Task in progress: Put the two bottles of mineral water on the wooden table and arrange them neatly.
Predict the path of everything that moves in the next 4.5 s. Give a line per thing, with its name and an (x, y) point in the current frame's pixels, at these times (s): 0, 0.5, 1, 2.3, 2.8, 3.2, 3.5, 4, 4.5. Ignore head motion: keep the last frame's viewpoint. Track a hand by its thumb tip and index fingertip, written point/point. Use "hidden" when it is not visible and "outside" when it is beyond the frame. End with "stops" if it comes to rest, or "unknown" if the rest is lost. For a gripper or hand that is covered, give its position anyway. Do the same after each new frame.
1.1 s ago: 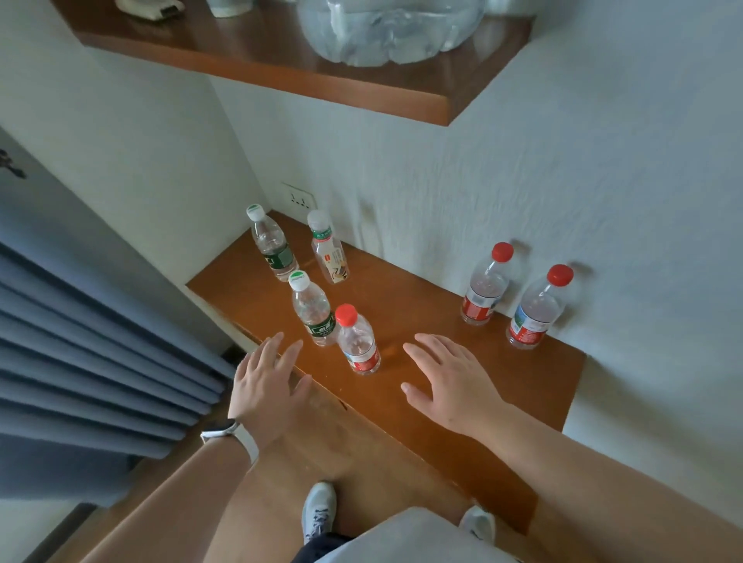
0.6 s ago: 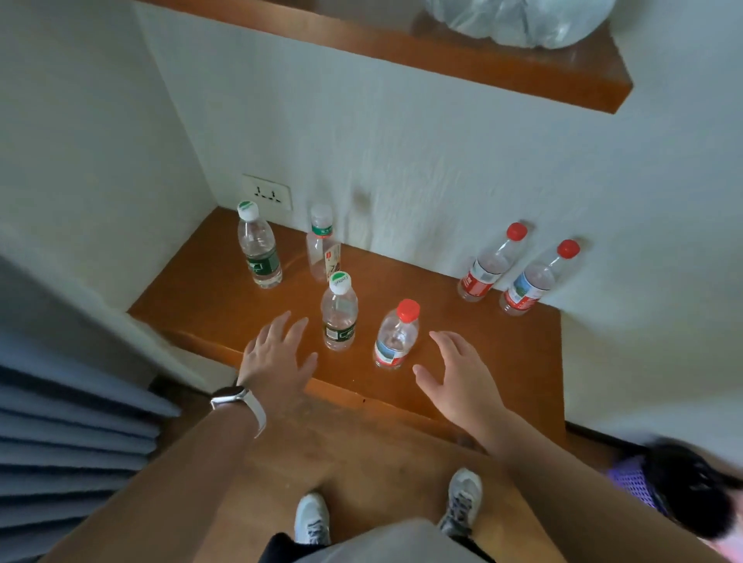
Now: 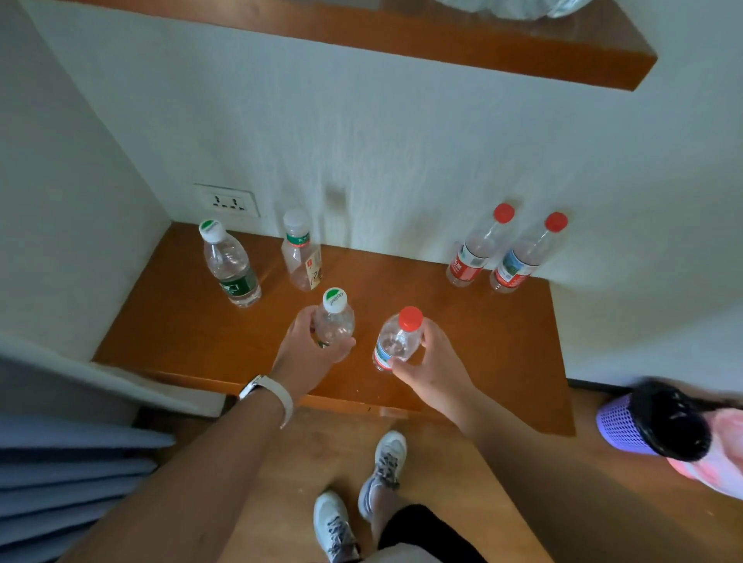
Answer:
clear water bottle with green label: (333, 319) (346, 290) (377, 253) (384, 225) stops
red-capped water bottle: (397, 340) (401, 328) (437, 283) (428, 238) stops
left hand: (353, 338)/(326, 307) (365, 301)/(340, 274) (396, 264)/(374, 242) (393, 244)/(367, 213) (376, 236)/(365, 206) (303, 264)/(292, 227) (227, 273)/(212, 236) (208, 271)/(197, 229) (247, 281)/(232, 255)
right hand: (388, 361)/(406, 325) (388, 340)/(406, 309) (428, 287)/(442, 268) (423, 247)/(444, 220) (409, 237)/(414, 211) (355, 253)/(354, 223) (316, 255)/(319, 223) (277, 255)/(313, 234) (272, 253)/(304, 235)

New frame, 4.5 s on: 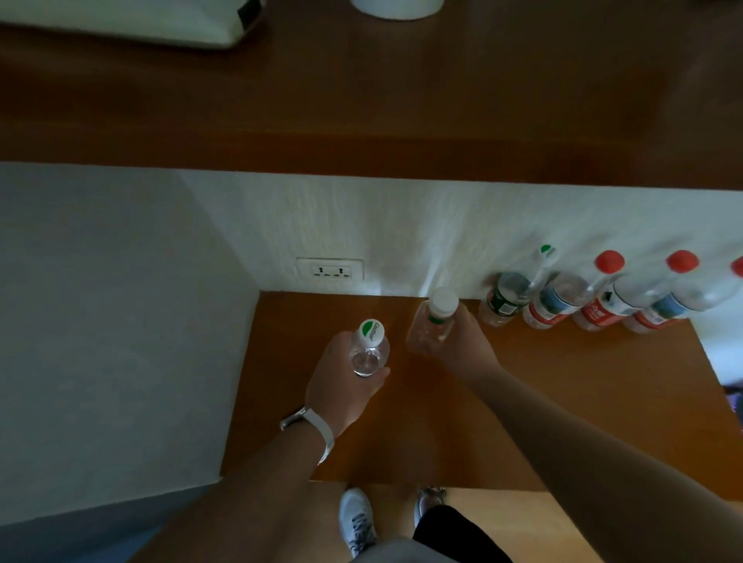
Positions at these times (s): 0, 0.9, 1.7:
clear water bottle with green label: (369, 352) (411, 279) (411, 277)
white-capped bottle with cream label: (432, 324) (470, 285) (463, 287)
left hand: (389, 375)/(363, 342) (427, 294)/(410, 268) (430, 303)/(399, 265)
right hand: (413, 338)/(434, 307) (452, 295)/(488, 284) (445, 308)/(477, 297)

